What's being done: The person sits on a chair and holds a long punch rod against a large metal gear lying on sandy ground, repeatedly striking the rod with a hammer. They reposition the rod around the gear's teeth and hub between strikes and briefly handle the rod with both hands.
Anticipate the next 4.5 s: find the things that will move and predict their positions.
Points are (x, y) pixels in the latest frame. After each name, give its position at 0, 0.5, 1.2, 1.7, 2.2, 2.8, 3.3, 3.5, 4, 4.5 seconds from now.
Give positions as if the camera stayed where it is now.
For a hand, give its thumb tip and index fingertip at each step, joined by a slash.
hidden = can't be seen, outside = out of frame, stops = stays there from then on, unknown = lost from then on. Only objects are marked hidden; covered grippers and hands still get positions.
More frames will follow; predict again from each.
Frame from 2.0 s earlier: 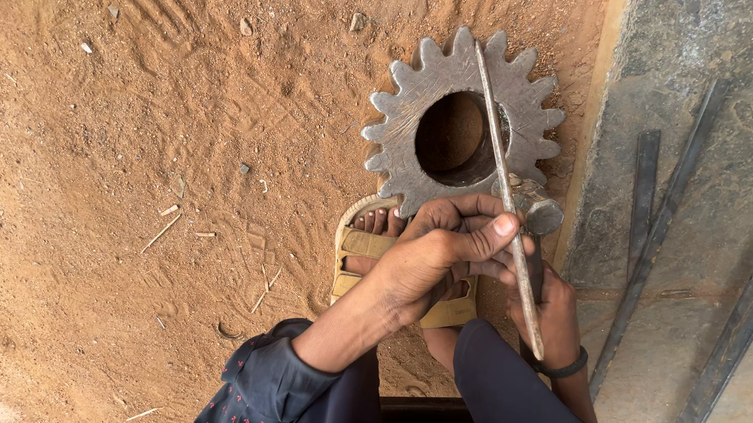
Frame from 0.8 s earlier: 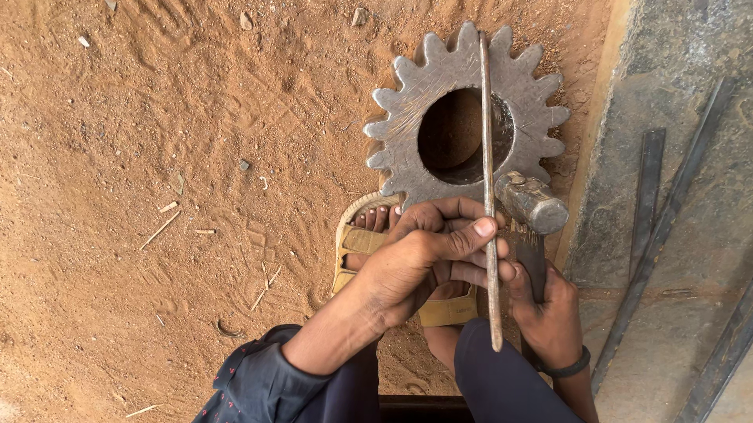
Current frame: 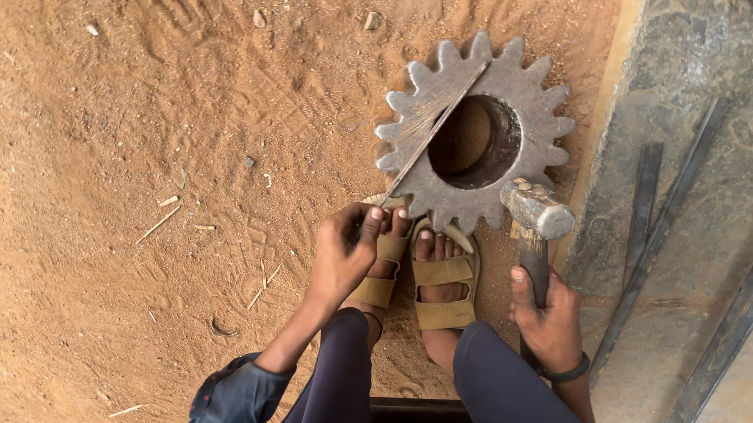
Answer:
thin metal rod: (426, 142) (414, 145) (433, 128) (435, 135) (428, 148) (433, 148) (428, 157) (429, 160) (388, 173) (413, 163)
short sledge hammer: (533, 240) (537, 227) (525, 172) (544, 166) (578, 196) (700, 225) (570, 258) (644, 247) (619, 236) (669, 244)
left hand: (379, 212)/(383, 220) (359, 217)/(354, 210) (383, 202)/(359, 193) (381, 198)/(361, 186) (369, 207)/(357, 209) (368, 211)/(356, 191) (360, 220)/(351, 198) (356, 222)/(347, 200) (324, 240)/(316, 233) (355, 240)/(346, 222)
right hand: (513, 271)/(515, 287) (524, 269)/(531, 282) (509, 232)/(510, 245) (520, 219)/(524, 239) (553, 253)/(547, 256) (592, 267)/(578, 264) (556, 301)/(561, 287) (567, 285)/(576, 255) (603, 298)/(587, 290) (562, 278)/(570, 269)

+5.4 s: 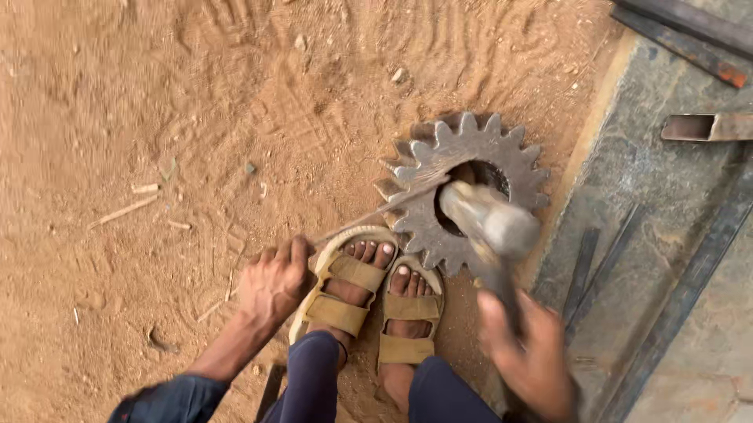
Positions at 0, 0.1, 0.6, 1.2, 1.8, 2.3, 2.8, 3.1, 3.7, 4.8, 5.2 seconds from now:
thin metal rod: (376, 213) (371, 218) (366, 219) (365, 225) (366, 228) (368, 230) (368, 231) (372, 234) (377, 242) (374, 246) (375, 249)
short sledge hammer: (491, 253) (564, 304) (552, 253) (514, 252) (487, 252) (463, 233) (496, 246) (542, 278) (522, 255) (468, 238) (631, 325)
left hand: (298, 262)/(297, 240) (294, 265)/(291, 240) (281, 265)/(282, 249) (278, 271)/(279, 254) (288, 284)/(288, 277) (291, 286)/(291, 285) (293, 287)/(298, 286) (306, 284)/(299, 290) (321, 284)/(306, 308) (310, 289)/(299, 312) (306, 294)/(304, 305)
right hand: (492, 310)/(491, 319) (530, 344)/(525, 342) (533, 311)/(519, 320) (515, 310)/(503, 319) (490, 308)/(481, 317) (476, 288)/(477, 295) (486, 303)/(491, 295) (527, 325)/(514, 330) (518, 306)/(499, 316) (467, 279)/(469, 295) (560, 334)/(541, 328)

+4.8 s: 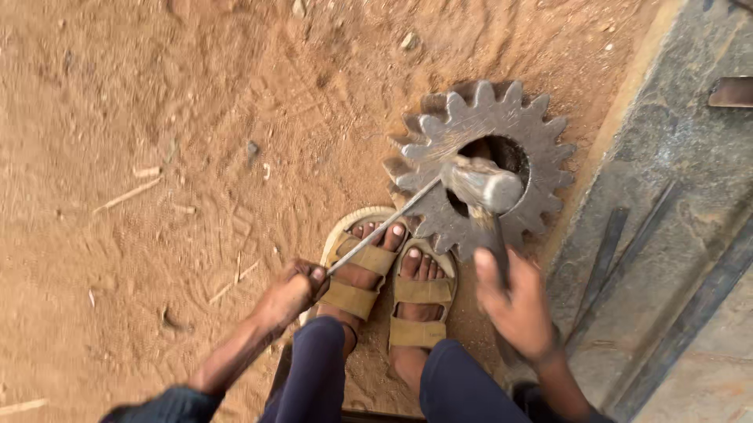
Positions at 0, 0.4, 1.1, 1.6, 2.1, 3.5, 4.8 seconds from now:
thin metal rod: (386, 224) (387, 227) (390, 226) (388, 228) (383, 227) (531, 222) (529, 226)
short sledge hammer: (485, 216) (663, 311) (480, 215) (497, 219) (517, 228) (495, 302) (504, 287)
left hand: (322, 268)/(312, 291) (318, 273)/(316, 284) (333, 272)/(315, 291) (330, 270)/(313, 287) (327, 280)/(309, 289) (530, 248)/(555, 250) (525, 248)/(527, 248)
right hand: (483, 259)/(485, 275) (582, 318)/(562, 311) (484, 263)/(482, 284) (499, 273)/(491, 282) (522, 284)/(516, 270) (478, 305)/(473, 307) (473, 309)/(471, 311)

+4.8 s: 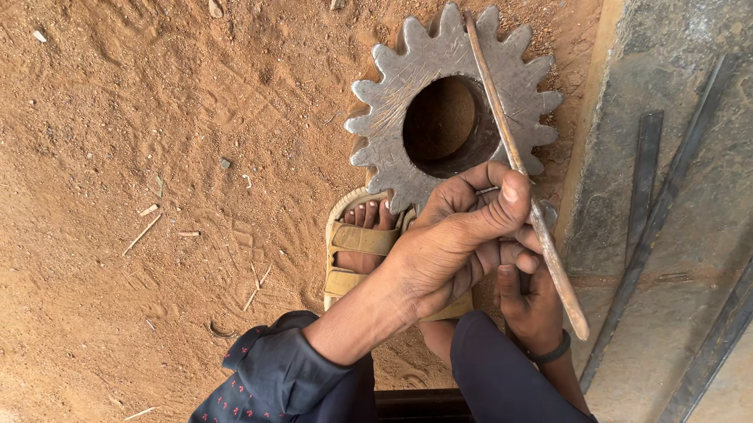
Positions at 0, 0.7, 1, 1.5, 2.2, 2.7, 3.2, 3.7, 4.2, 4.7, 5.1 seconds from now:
thin metal rod: (516, 168) (505, 166) (454, 142) (450, 152) (467, 121) (468, 98) (473, 97) (463, 106) (464, 121) (448, 152) (438, 172)
short sledge hammer: (535, 235) (529, 235) (516, 234) (532, 233) (533, 231) (532, 219) (511, 201) (496, 192) (524, 227) (562, 266) (577, 266)
left hand: (514, 195)/(523, 193) (507, 196)/(530, 198) (450, 230)/(459, 219) (422, 261)/(433, 243) (424, 249)/(422, 243) (422, 221)/(427, 227) (421, 215)/(417, 220) (409, 225)/(400, 228) (400, 235)/(395, 234) (381, 252)/(376, 261) (362, 269)/(362, 265)
right hand: (503, 265)/(504, 268) (502, 267)/(502, 268) (504, 264)/(504, 277) (520, 266)/(518, 280) (520, 268)/(515, 274) (521, 262)/(516, 268) (495, 238)/(504, 248) (492, 243)/(504, 250) (507, 271)/(515, 269) (511, 287)/(510, 273) (520, 289)/(530, 268)

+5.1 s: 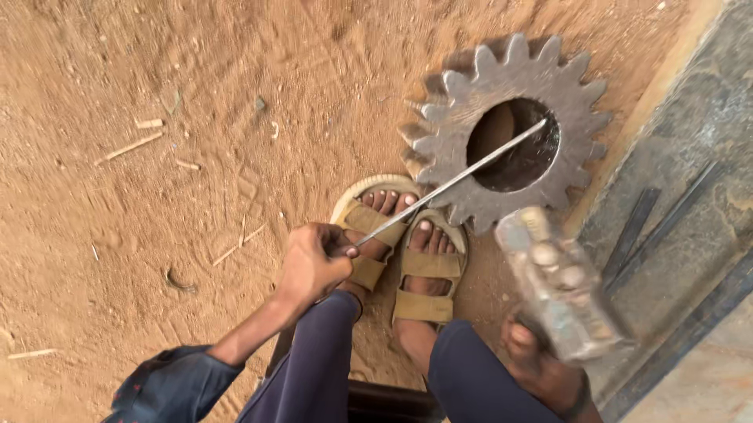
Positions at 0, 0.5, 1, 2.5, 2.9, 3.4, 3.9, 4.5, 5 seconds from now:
thin metal rod: (447, 186) (422, 202) (379, 222) (507, 203) (559, 193) (566, 198) (465, 156) (428, 155) (429, 167)
short sledge hammer: (553, 303) (492, 248) (486, 249) (499, 245) (505, 234) (510, 233) (497, 249) (515, 246) (474, 193)
left hand: (347, 256)/(347, 252) (324, 259)/(321, 262) (281, 273)/(284, 279) (489, 314)/(467, 329) (570, 276)/(553, 311) (579, 275)/(554, 312) (406, 254)/(398, 253) (348, 234)/(351, 239) (337, 236)/(347, 230)
right hand: (498, 311)/(510, 295) (495, 292)/(500, 291) (485, 292)/(491, 292) (484, 281)/(483, 290) (473, 304)/(474, 277) (518, 308)/(483, 266) (480, 284)/(481, 293) (501, 287)/(503, 293) (479, 252)/(482, 246)

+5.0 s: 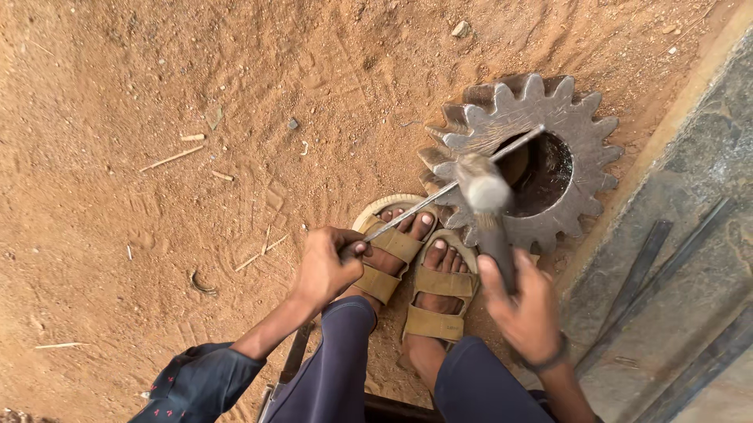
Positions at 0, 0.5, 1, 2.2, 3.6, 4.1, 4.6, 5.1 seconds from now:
thin metal rod: (445, 190) (447, 198) (419, 209) (483, 168) (513, 153) (456, 165) (487, 208) (494, 218)
short sledge hammer: (488, 217) (509, 232) (517, 234) (666, 307) (539, 235) (538, 267) (536, 271) (535, 273)
left hand: (353, 252)/(363, 246) (346, 261)/(353, 235) (323, 259)/(325, 231) (371, 201)/(379, 173) (400, 202)/(398, 179) (417, 279)/(417, 286) (499, 294)/(496, 319) (502, 301)/(514, 329)
right hand: (490, 275)/(494, 270) (507, 281)/(508, 292) (514, 294)/(514, 300) (612, 341)/(588, 324) (530, 284)/(521, 303) (526, 307)/(516, 325) (519, 305)/(507, 318) (518, 307)/(506, 318)

